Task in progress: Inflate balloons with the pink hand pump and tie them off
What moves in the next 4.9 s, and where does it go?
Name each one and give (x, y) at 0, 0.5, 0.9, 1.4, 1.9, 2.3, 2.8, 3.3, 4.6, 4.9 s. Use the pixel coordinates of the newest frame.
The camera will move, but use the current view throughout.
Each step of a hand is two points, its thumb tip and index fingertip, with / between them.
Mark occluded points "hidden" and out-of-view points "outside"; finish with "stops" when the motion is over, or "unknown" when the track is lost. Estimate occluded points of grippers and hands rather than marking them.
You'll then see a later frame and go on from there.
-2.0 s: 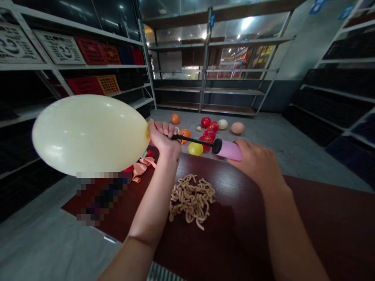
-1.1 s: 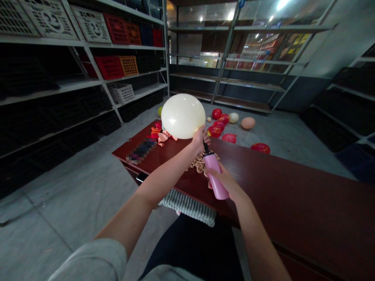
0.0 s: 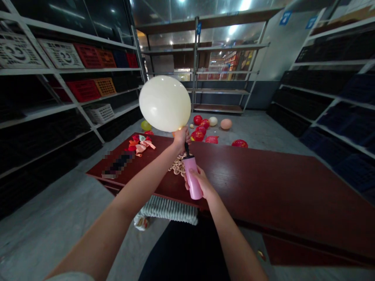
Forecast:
pale yellow balloon: (165, 104) (164, 110) (157, 107) (147, 101) (162, 122) (140, 107) (137, 89) (165, 111) (152, 90) (158, 117)

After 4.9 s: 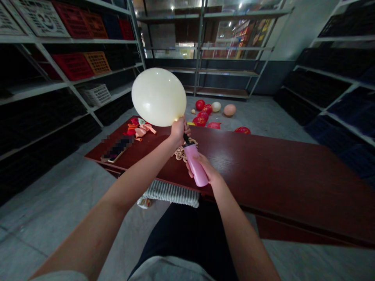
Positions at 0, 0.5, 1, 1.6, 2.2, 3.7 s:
pale yellow balloon: (159, 97) (128, 67) (81, 108) (141, 110) (72, 91) (82, 109)
pink hand pump: (196, 164) (191, 165) (204, 156) (203, 153) (200, 155) (198, 154)
left hand: (186, 117)/(183, 125) (163, 104)/(160, 110) (149, 112)/(153, 126) (179, 129)/(178, 137) (141, 110)/(141, 120) (140, 110)/(140, 123)
right hand: (193, 156)/(189, 157) (185, 160)/(183, 156) (205, 161)/(206, 151) (206, 158)/(208, 149) (202, 159)/(204, 151) (201, 159)/(201, 151)

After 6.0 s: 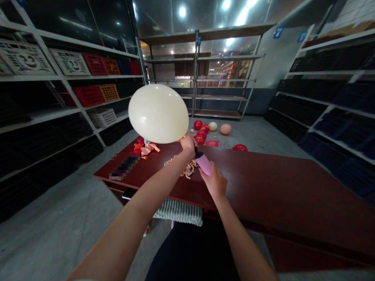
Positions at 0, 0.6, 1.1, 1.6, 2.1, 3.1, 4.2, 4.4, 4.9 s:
pale yellow balloon: (158, 114) (111, 99) (146, 111) (155, 138) (150, 128) (215, 128) (209, 133) (212, 132) (214, 131)
pink hand pump: (204, 164) (197, 168) (206, 166) (216, 174) (233, 175) (223, 174) stops
left hand: (191, 133)/(190, 138) (158, 118)/(157, 125) (189, 128)/(190, 138) (187, 143)/(188, 150) (180, 139)/(179, 144) (193, 156)/(194, 157) (202, 156)/(202, 159) (202, 149)/(202, 155) (200, 148)/(200, 153)
right hand: (202, 169)/(210, 163) (197, 172)/(202, 165) (204, 169)/(211, 164) (199, 166)/(202, 157) (213, 165)/(213, 162) (195, 158)/(188, 148) (201, 154)/(201, 156) (203, 152)/(204, 155) (203, 151)/(201, 151)

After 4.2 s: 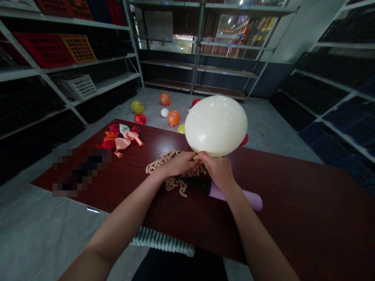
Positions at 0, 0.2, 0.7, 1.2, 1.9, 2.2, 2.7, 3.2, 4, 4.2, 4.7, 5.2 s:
pale yellow balloon: (216, 126) (220, 126) (225, 125) (221, 126) (227, 126) (233, 124) (220, 121) (221, 112) (231, 98) (231, 94) (233, 99) (233, 99)
short beige string: hidden hidden hidden hidden (195, 150) (204, 144) (203, 141) (212, 112) (243, 105) (243, 106) (249, 110) (244, 113)
left hand: (201, 161)/(200, 164) (202, 154)/(201, 161) (200, 152)/(199, 158) (196, 161)/(193, 161) (196, 144)/(191, 144) (221, 113)/(224, 116) (225, 118)/(222, 121) (212, 112)/(212, 104) (233, 122)/(250, 107) (239, 116)/(248, 111) (246, 111)/(241, 118) (245, 112)/(240, 116)
right hand: (200, 157)/(199, 158) (203, 155)/(203, 157) (203, 154)/(200, 151) (208, 153)/(202, 153) (210, 150)/(205, 153) (216, 145)/(211, 149) (209, 137)/(208, 143) (215, 118)/(213, 127) (224, 117)/(217, 122) (230, 112)/(218, 120) (257, 101)/(227, 96) (266, 96)/(238, 110)

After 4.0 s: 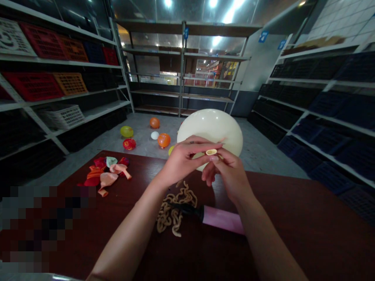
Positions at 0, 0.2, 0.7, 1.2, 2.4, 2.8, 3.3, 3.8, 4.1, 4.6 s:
pale yellow balloon: (210, 137) (209, 133) (211, 140) (211, 140) (206, 138) (212, 148) (212, 123) (225, 139) (231, 137) (208, 138)
short beige string: (220, 144) (220, 145) (226, 149) (222, 151) (204, 149) (205, 150) (214, 151) (204, 155) (202, 160) (227, 152)
left hand: (215, 157)/(226, 146) (219, 152)/(225, 148) (223, 153)/(221, 156) (222, 152)/(220, 153) (200, 134)/(200, 138) (198, 135)/(199, 137) (213, 145)/(215, 148) (209, 139)/(211, 146) (205, 136)/(206, 143) (226, 154)/(224, 161)
right hand: (207, 153)/(202, 156) (211, 149)/(203, 154) (229, 145)/(207, 134) (236, 139)/(218, 147) (207, 152)/(205, 161) (211, 162)/(208, 165) (208, 154)/(206, 162) (199, 163)/(201, 175) (204, 160)/(212, 174) (237, 145)/(252, 156)

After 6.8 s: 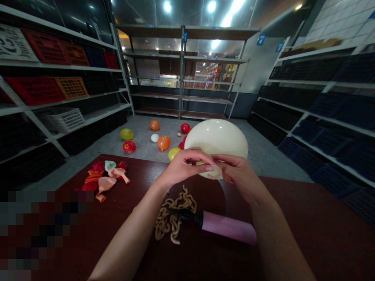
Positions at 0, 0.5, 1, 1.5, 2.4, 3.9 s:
pale yellow balloon: (216, 144) (216, 143) (218, 142) (221, 141) stops
short beige string: (213, 168) (207, 168) (204, 153) (199, 152) (204, 146) (212, 153)
left hand: (217, 169)/(214, 168) (215, 160)/(210, 160) (209, 150)/(199, 145) (205, 144)/(197, 151) (211, 148)/(207, 150) (210, 147)/(210, 145)
right hand: (211, 162)/(205, 157) (201, 169)/(199, 163) (205, 159)/(206, 159) (208, 156)/(209, 159) (206, 160)/(202, 154) (214, 152)/(214, 156)

